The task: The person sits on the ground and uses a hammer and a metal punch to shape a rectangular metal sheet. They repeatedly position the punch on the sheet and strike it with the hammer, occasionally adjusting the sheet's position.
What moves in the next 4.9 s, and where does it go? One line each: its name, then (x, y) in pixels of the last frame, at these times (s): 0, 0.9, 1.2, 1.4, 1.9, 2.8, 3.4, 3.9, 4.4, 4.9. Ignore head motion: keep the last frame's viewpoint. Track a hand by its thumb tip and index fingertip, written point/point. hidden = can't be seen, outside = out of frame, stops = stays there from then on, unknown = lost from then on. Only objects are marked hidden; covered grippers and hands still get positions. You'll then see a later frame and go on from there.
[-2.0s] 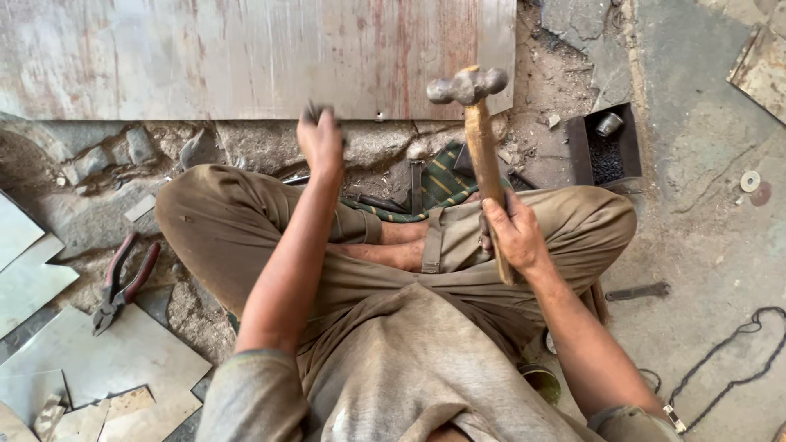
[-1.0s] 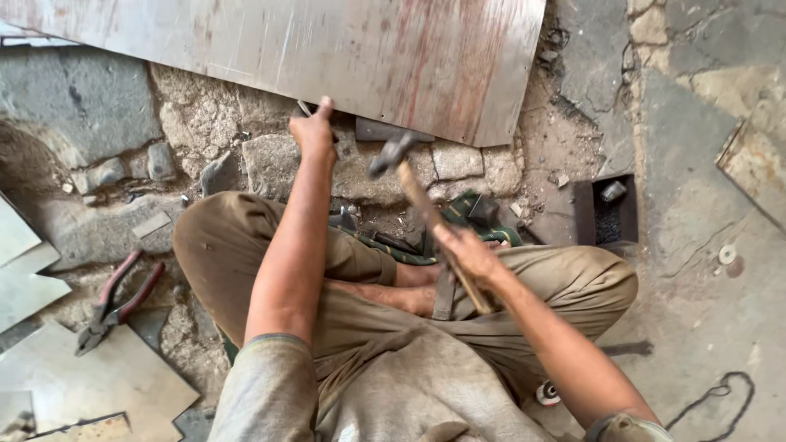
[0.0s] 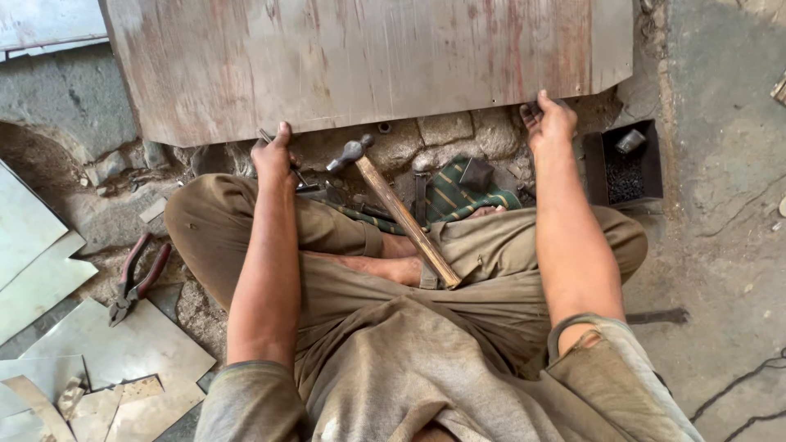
wooden-handled ball-peen hammer: (395, 209) (430, 226) (524, 219) (520, 229) (505, 233) (497, 232) (497, 235) (516, 189) (458, 155) (483, 168)
large rust-streaked metal sheet: (368, 55) (349, 64) (349, 64) (349, 64) (349, 64) (360, 72) (358, 66) (358, 66) (358, 66) (368, 37)
thin metal punch: (268, 139) (360, 102) (362, 96) (361, 97) (350, 96) (289, 147) (312, 154) (367, 106) (375, 106) (319, 143)
left hand: (287, 127)/(287, 139) (359, 87)/(350, 85) (362, 85)/(351, 81) (367, 89)/(359, 85) (356, 100)/(353, 96) (309, 135)/(310, 141) (312, 138)/(312, 136) (374, 97)/(364, 96) (393, 109)/(389, 101) (337, 123)/(334, 130)
right hand: (545, 94)/(544, 97) (427, 249)/(432, 245) (509, 251)/(505, 246) (509, 258)/(509, 253) (493, 263)/(499, 259) (485, 256)/(487, 250) (484, 259)/(488, 255) (508, 242)/(501, 225) (470, 196)/(476, 190) (493, 204)/(485, 210)

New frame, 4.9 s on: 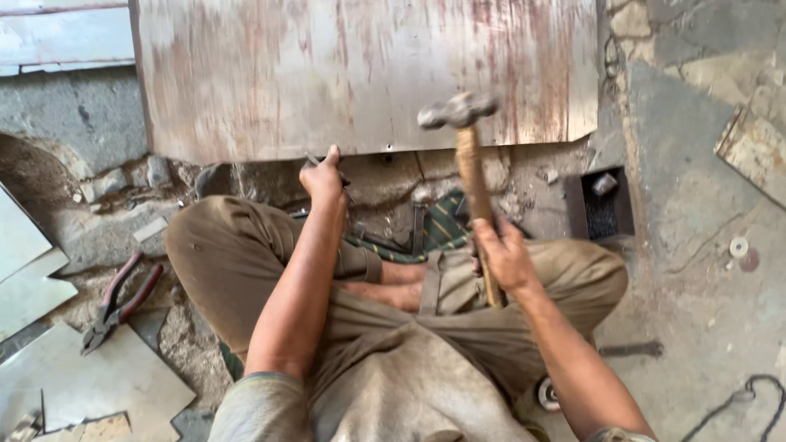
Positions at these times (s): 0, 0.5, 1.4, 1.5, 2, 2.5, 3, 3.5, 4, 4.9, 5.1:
wooden-handled ball-peen hammer: (475, 184) (422, 147) (425, 268) (425, 268) (408, 245) (407, 240) (502, 242) (644, 192) (478, 177) (450, 151) (437, 136)
large rust-streaked metal sheet: (368, 68) (363, 48) (455, 36) (463, 45) (425, 76) (419, 82) (422, 82) (422, 82) (422, 82) (459, 42) (455, 45)
thin metal punch: (314, 162) (303, 118) (260, 174) (289, 173) (293, 154) (305, 158) (365, 136) (384, 128) (401, 125) (299, 105) (295, 113)
left hand: (333, 144)/(329, 151) (324, 106)/(321, 114) (241, 154)/(251, 157) (278, 157)/(288, 164) (311, 153)/(304, 161) (328, 161)/(325, 168) (353, 119)/(349, 120) (393, 127)/(390, 124) (412, 131)/(411, 125) (323, 115)/(300, 117) (322, 118)/(298, 119)
right hand: (483, 219)/(475, 225) (431, 171)/(441, 172) (526, 110)/(520, 109) (547, 106)/(542, 107) (417, 248)/(425, 237) (398, 256)/(402, 255) (491, 271)/(489, 260) (582, 265)/(576, 237) (482, 209)/(486, 199) (448, 167)/(451, 165) (453, 178)/(453, 179)

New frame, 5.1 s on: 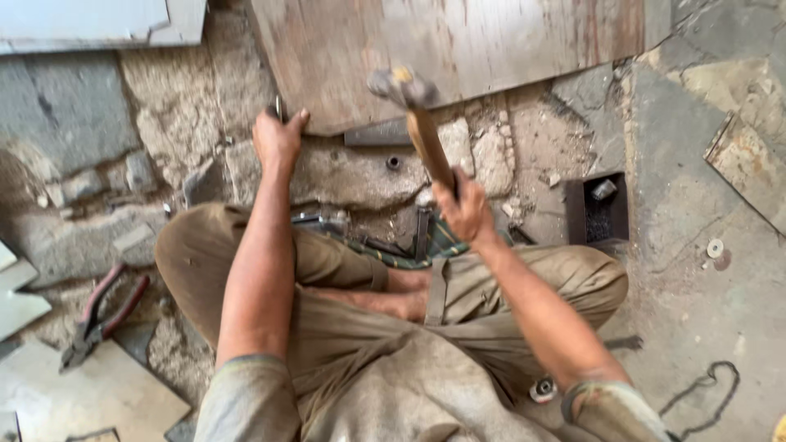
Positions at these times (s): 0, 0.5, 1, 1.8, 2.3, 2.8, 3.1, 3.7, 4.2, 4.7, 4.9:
wooden-handled ball-peen hammer: (427, 141) (485, 261) (484, 277) (484, 277) (484, 277) (472, 144) (427, 130) (411, 134) (408, 136) (418, 130) (412, 133)
large rust-streaked metal sheet: (448, 49) (473, 46) (577, 112) (311, 8) (397, 23) (420, 44) (432, 45) (434, 45) (430, 41) (420, 32) outside
thin metal punch: (279, 109) (306, 147) (281, 183) (238, 247) (296, 145) (332, 69) (340, 63) (344, 57) (340, 55) stops
left hand: (307, 116)/(282, 116) (338, 161)/(328, 169) (363, 163)/(378, 173) (250, 212)/(252, 222) (329, 140)/(324, 148) (356, 89)/(316, 80) (365, 81)/(319, 60) (371, 86)/(338, 66) (368, 84)/(338, 63) stops
right hand: (442, 185)/(441, 184) (483, 250)/(483, 255) (545, 269)/(533, 257) (455, 167)/(450, 164) (494, 177)/(507, 165) (468, 193)/(497, 152) (438, 163)/(447, 129) (423, 173)/(428, 141) (416, 173)/(426, 136) (424, 165)/(436, 128) (417, 174)/(426, 132)

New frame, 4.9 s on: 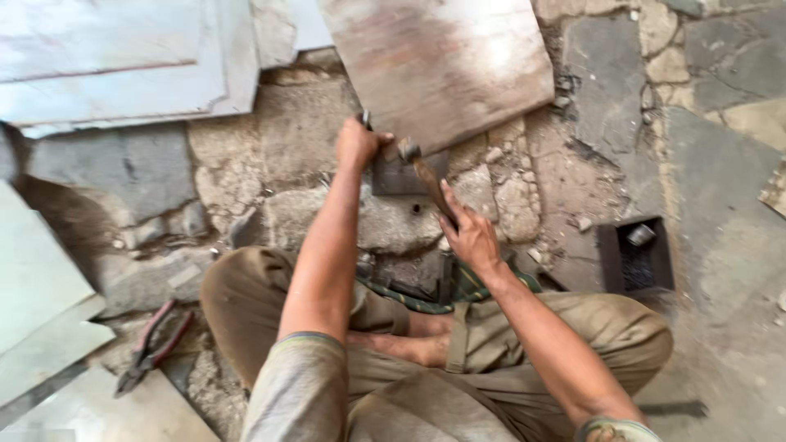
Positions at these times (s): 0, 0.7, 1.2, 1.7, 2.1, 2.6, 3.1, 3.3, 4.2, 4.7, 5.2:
wooden-handled ball-peen hammer: (430, 182) (512, 307) (501, 296) (495, 292) (497, 297) (498, 282) (470, 233) (495, 231) (614, 284) (479, 278) (479, 284)
large rust-streaked metal sheet: (436, 55) (445, 126) (434, 135) (432, 138) (440, 140) (440, 140) (440, 140) (440, 140) (424, 113) (424, 129) (427, 144)
thin metal punch: (366, 120) (363, 163) (358, 160) (363, 165) (370, 173) (387, 175) (406, 180) (400, 178) (346, 143) (347, 153) (345, 176)
left hand: (390, 138)/(363, 124) (380, 171)/(362, 164) (379, 171)/(358, 170) (377, 176)/(354, 174) (364, 168)/(358, 167) (397, 172)/(389, 169) (417, 187)/(414, 181) (412, 181)/(410, 177) (371, 152)/(346, 155) (371, 165)/(350, 158) (366, 182)/(348, 184)
right hand: (438, 218)/(445, 180) (503, 299)/(502, 277) (491, 292)/(499, 264) (486, 291)/(495, 264) (484, 298)/(497, 267) (490, 302)/(503, 264) (487, 267)/(495, 260) (499, 267)/(498, 268) (456, 239)/(462, 214) (481, 276)/(477, 294) (478, 271)/(470, 290)

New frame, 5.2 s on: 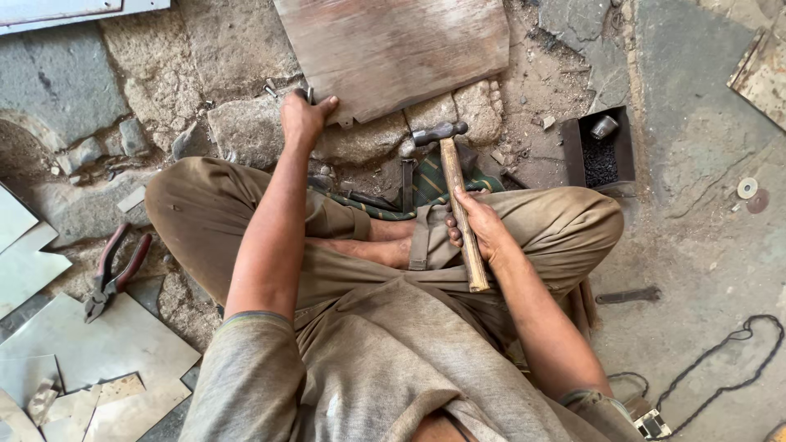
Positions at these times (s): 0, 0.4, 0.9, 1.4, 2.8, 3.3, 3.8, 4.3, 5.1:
wooden-handled ball-peen hammer: (458, 199) (459, 198) (461, 200) (473, 209) (483, 133) (665, 136) (465, 160) (486, 199) (486, 187)
large rust-streaked metal sheet: (395, 47) (394, 49) (395, 45) (393, 40) (393, 40) (397, 18) (381, 27) (351, 47) (349, 46)
thin metal punch: (309, 96) (306, 96) (311, 98) (343, 94) (313, 73) (308, 75) (290, 72) (247, 102) (352, 85)
left hand: (334, 101)/(315, 105) (333, 100)/(316, 103) (337, 102)/(314, 108) (329, 85)/(325, 84) (338, 77)/(333, 73) (335, 83)/(311, 85) (315, 81)/(290, 80) (273, 110)/(247, 113) (354, 73)/(345, 71)
right hand: (458, 187)/(451, 208) (460, 187)/(451, 207) (460, 187)/(453, 207) (472, 207)/(465, 224) (480, 171)/(476, 177) (530, 170)/(520, 131) (469, 178)/(466, 190) (488, 199)/(479, 215) (490, 201)/(480, 214)

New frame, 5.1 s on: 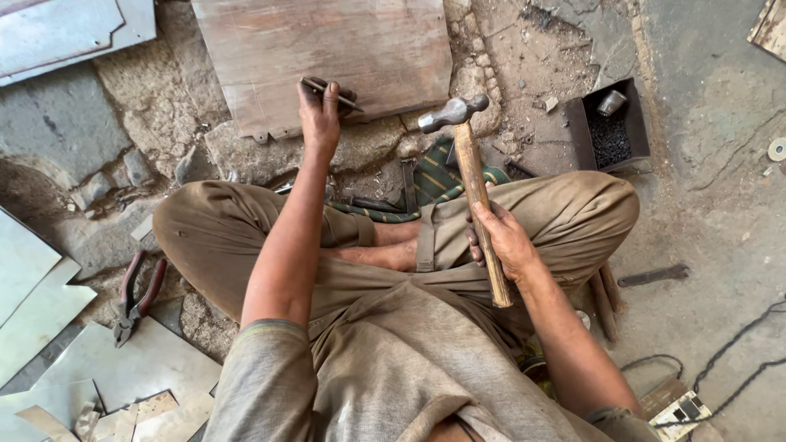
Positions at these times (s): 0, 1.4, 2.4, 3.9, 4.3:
wooden-handled ball-peen hammer: (475, 190) (442, 158) (474, 178) (484, 160) (566, 146)
large rust-streaked metal sheet: (325, 55) (318, 45) (270, 50) (267, 61) (267, 61)
thin metal punch: (333, 95) (304, 134) (231, 118) (341, 91) (375, 94)
left hand: (333, 83)/(325, 81) (324, 114)/(314, 133) (247, 104)/(249, 114) (348, 82)/(341, 80) (377, 99)/(373, 97)
right hand: (480, 205)/(472, 218) (452, 192)/(453, 197) (478, 183)/(470, 201) (495, 196)/(477, 201) (474, 176)/(477, 164)

